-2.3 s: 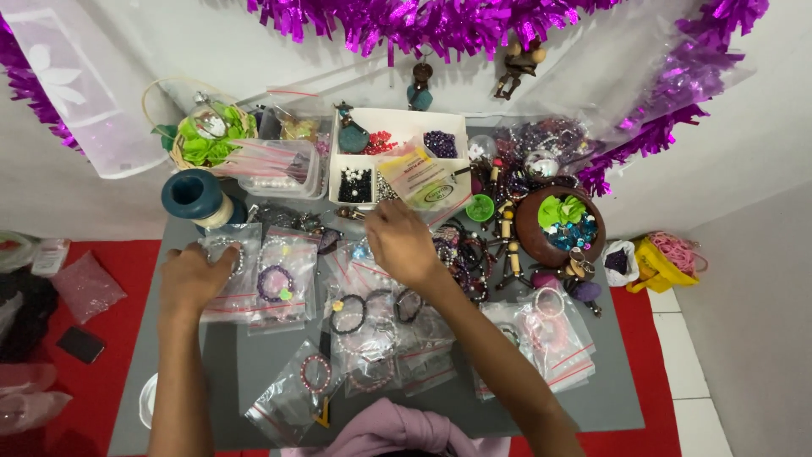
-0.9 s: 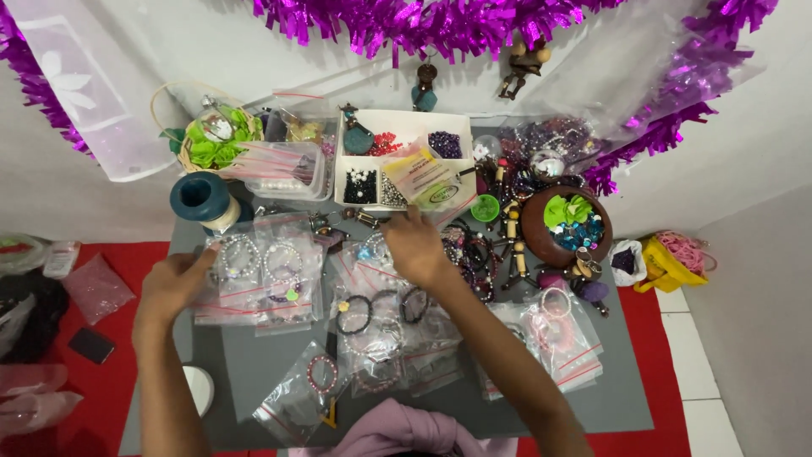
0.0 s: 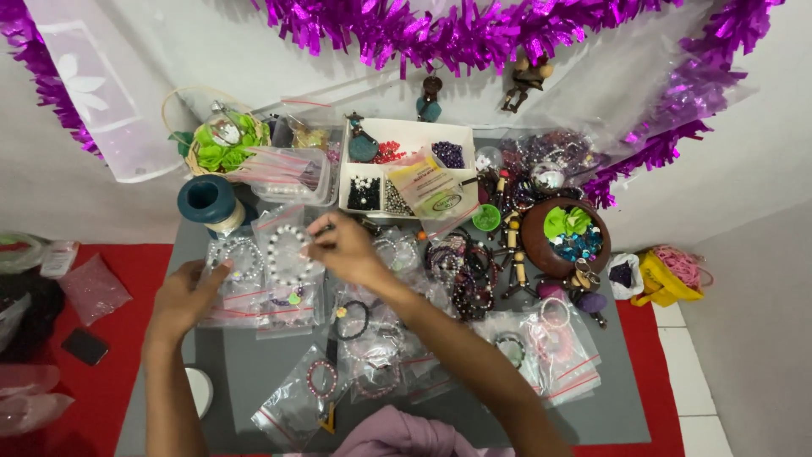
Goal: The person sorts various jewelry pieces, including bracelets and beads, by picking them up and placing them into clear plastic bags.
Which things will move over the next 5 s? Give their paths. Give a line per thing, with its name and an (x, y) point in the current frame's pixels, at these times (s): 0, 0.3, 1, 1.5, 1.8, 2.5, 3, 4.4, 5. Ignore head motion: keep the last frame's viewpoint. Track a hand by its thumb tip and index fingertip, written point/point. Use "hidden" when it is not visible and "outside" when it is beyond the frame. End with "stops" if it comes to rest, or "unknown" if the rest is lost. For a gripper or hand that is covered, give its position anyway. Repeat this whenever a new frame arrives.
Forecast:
bagged black bracelet with yellow charm: (351, 320) (351, 320) (351, 320) (369, 310) (258, 284) (241, 283) (234, 286) stops
bagged clear bracelet with blue charm: (395, 253) (395, 253) (395, 253) (395, 253) (395, 253) (383, 255) (333, 278) (279, 256) (279, 256)
bagged clear bracelet with green charm: hidden hidden hidden hidden hidden hidden hidden (357, 275) (238, 265)
left hand: (227, 261)/(208, 263) (232, 268)/(205, 268) (326, 306)/(302, 296) (348, 306)/(353, 301) (233, 275)/(233, 271) (212, 273)/(213, 245) (325, 284)/(325, 268) (334, 274)/(334, 255) (219, 254)/(240, 243)
right hand: (307, 254)/(309, 234) (309, 278)/(306, 251) (378, 297)/(393, 281) (375, 274)/(370, 262) (404, 266)/(400, 247) (395, 266)/(398, 259) (357, 274)/(345, 273) (378, 275)/(370, 273) (388, 287)/(379, 274)

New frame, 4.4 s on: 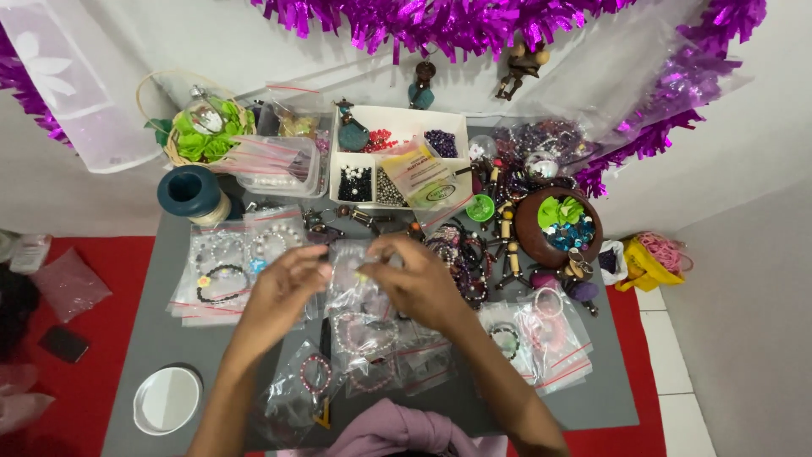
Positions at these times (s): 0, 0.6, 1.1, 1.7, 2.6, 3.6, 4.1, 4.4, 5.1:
bagged clear bracelet with green charm: (351, 273) (224, 264) (221, 262) (225, 262) (217, 255) (217, 255) (217, 255) (217, 255) hidden
bagged bright pink bracelet: hidden (362, 266) (362, 266) (370, 265) (282, 266) (269, 234) stops
bagged white pearl bracelet: (365, 335) (365, 335) (365, 335) (365, 335) (365, 335) (370, 345) (355, 278) (351, 287) (226, 245)
left hand: (327, 272)/(326, 251) (203, 253)/(225, 240) (224, 268)/(229, 247) (240, 282)/(239, 261) (267, 286)/(264, 267) (256, 298)/(259, 273) (342, 310)/(332, 274) (336, 311)/(328, 293) (210, 248)/(183, 228)
right hand: (372, 271)/(364, 270) (382, 284)/(373, 271) (383, 273)/(380, 259) (383, 261)/(391, 261) (367, 312)/(367, 300) (377, 335)/(371, 315) (370, 287)/(378, 278) (374, 292)/(375, 268) (407, 261)/(409, 256)

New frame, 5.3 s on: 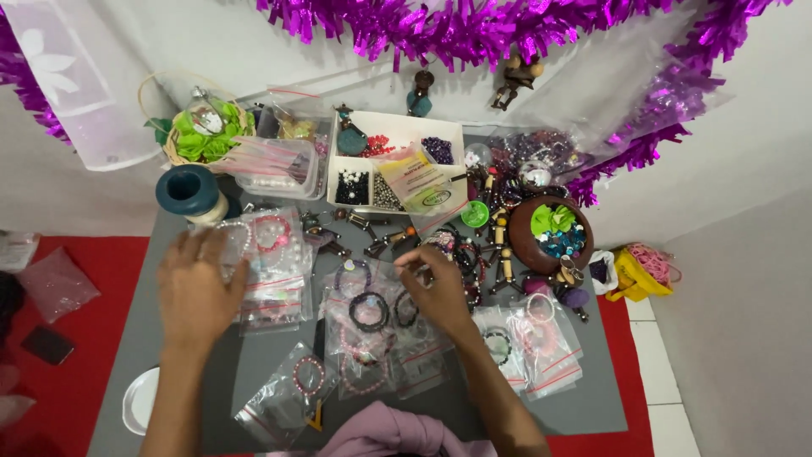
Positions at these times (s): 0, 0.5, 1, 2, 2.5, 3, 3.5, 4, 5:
bagged thin black bracelet: (407, 308) (408, 313) (397, 295) (219, 252) stops
bagged thick black bracelet: (369, 311) (369, 311) (368, 311) (366, 311) (348, 290) (261, 275) (257, 265) stops
bagged purple bracelet with white charm: (353, 278) (353, 278) (353, 278) (353, 278) (353, 278) (353, 278) (353, 278) (353, 278) (231, 265)
left hand: (244, 264)/(221, 233) (318, 307)/(320, 280) (385, 318)/(380, 289) (256, 275)/(248, 252) (323, 303)/(323, 293) (261, 270)/(254, 260) (256, 284)/(251, 255) (270, 281)/(262, 258) (222, 260)/(204, 269)
right hand: (400, 271)/(398, 265) (407, 284)/(403, 284) (406, 279)/(413, 281) (379, 313)/(389, 307) (371, 297)/(374, 296) (365, 290)/(367, 286) (385, 291)/(393, 279) (378, 308)/(395, 299) (409, 287)/(422, 266)

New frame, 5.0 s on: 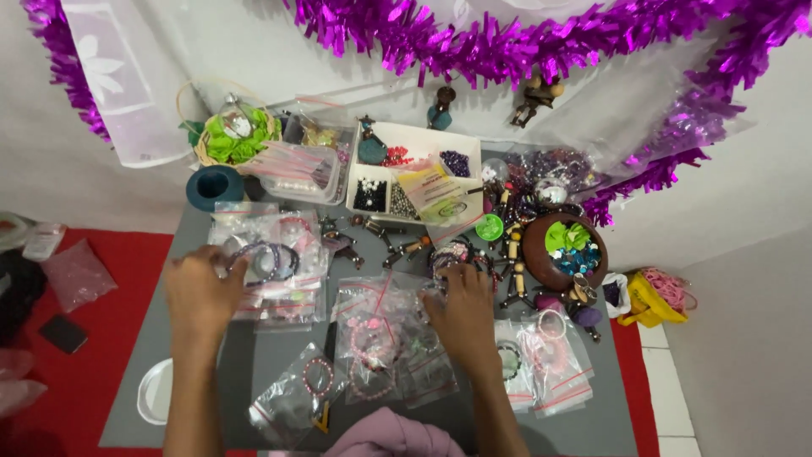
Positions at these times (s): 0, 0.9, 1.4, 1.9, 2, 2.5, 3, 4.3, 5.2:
bagged black and clear bead bracelet: (428, 306) (407, 289) (281, 266) (268, 257) (267, 258) (264, 258) (264, 258) hidden hidden
bagged pale pink bracelet: hidden hidden hidden (370, 319) (370, 319) (372, 320) (384, 305) (260, 247) (256, 249)
bagged pink bracelet with pink charm: (373, 340) (373, 340) (373, 340) (373, 340) (373, 340) (373, 340) (373, 340) (373, 340) (363, 312)
left hand: (247, 257)/(230, 265) (324, 290)/(321, 276) (291, 272)/(283, 248) (255, 266)/(254, 234) (259, 263)/(253, 232) (272, 252)/(251, 232) (360, 311)/(360, 270) (265, 255)/(252, 232) (350, 315)/(351, 305)
right hand: (425, 294)/(438, 275) (418, 294)/(429, 287) (381, 311)/(395, 289) (392, 307)/(400, 289) (393, 307)/(400, 290) (384, 333)/(395, 321) (420, 289)/(406, 290) (414, 294)/(414, 281) (382, 314)/(383, 287)

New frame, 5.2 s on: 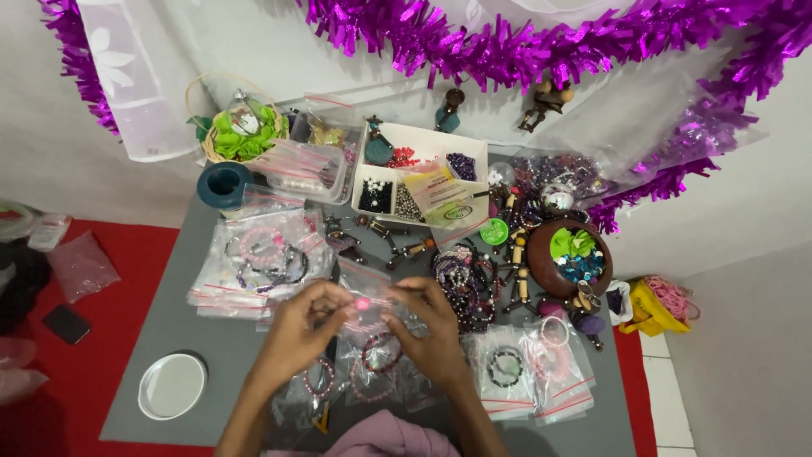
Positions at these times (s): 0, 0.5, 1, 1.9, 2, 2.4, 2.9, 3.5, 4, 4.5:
bagged pink bracelet with pink charm: (365, 312) (266, 249) stops
bagged dark red bracelet: (381, 352) (381, 352) (382, 352) (348, 296) (338, 294) (325, 297) hidden hidden hidden hidden
bagged purple bracelet with pink flower: hidden hidden hidden (366, 330) (366, 330) (415, 285) (350, 308) (345, 305) hidden hidden
bagged purple bracelet with green charm: hidden hidden hidden (381, 348) (381, 348) (381, 348) (381, 348) (422, 288) (360, 315) (346, 310)
left hand: (352, 315)/(353, 305) (256, 250)/(222, 219) (245, 257)/(253, 228) (341, 297)/(345, 290) (330, 291)/(331, 278) (309, 294)/(317, 275) (340, 301)/(311, 282) (331, 294)/(316, 279) (355, 308)/(326, 284) (336, 304)/(315, 282)
right hand: (385, 315)/(386, 288) (397, 308)/(398, 288) (389, 329)/(404, 315) (393, 301)/(402, 303) (378, 330)/(402, 320) (428, 288)/(440, 286) (401, 286)/(415, 296) (436, 282)/(453, 280) (404, 278)/(414, 276) (444, 317)/(442, 313)

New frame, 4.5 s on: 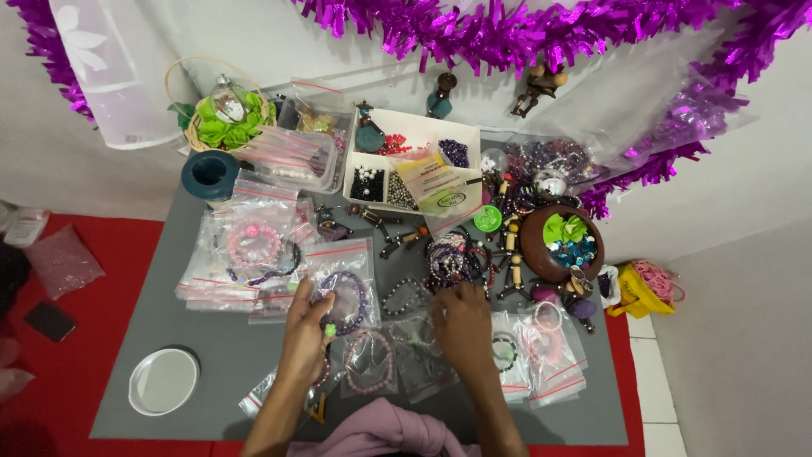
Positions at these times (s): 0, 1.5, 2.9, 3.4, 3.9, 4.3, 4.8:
bagged dark and silver bead bracelet: (406, 297) (338, 294) hidden hidden hidden hidden hidden
bagged thin bracelet with green flower: (416, 335) (430, 304) (339, 288) hidden hidden hidden hidden
bagged light pink bead bracelet: (368, 361) (368, 361) (429, 286) (348, 294) (322, 284) (326, 281) (354, 296)
bagged red and white bead bracelet: (320, 368) (320, 368) (320, 368) (320, 368) (322, 360) (422, 277) (404, 260)
left hand: (330, 296)/(308, 274) (336, 294)/(303, 270) (323, 289)/(298, 273) (337, 291)/(297, 273) (305, 282)/(285, 273) (319, 289)/(286, 273) (326, 293)/(312, 277)
right hand: (439, 306)/(437, 303) (455, 315)/(451, 303) (440, 290)/(449, 284) (392, 271)/(404, 251) (343, 357)/(348, 360) (428, 292)/(432, 294) (407, 287)/(415, 291)

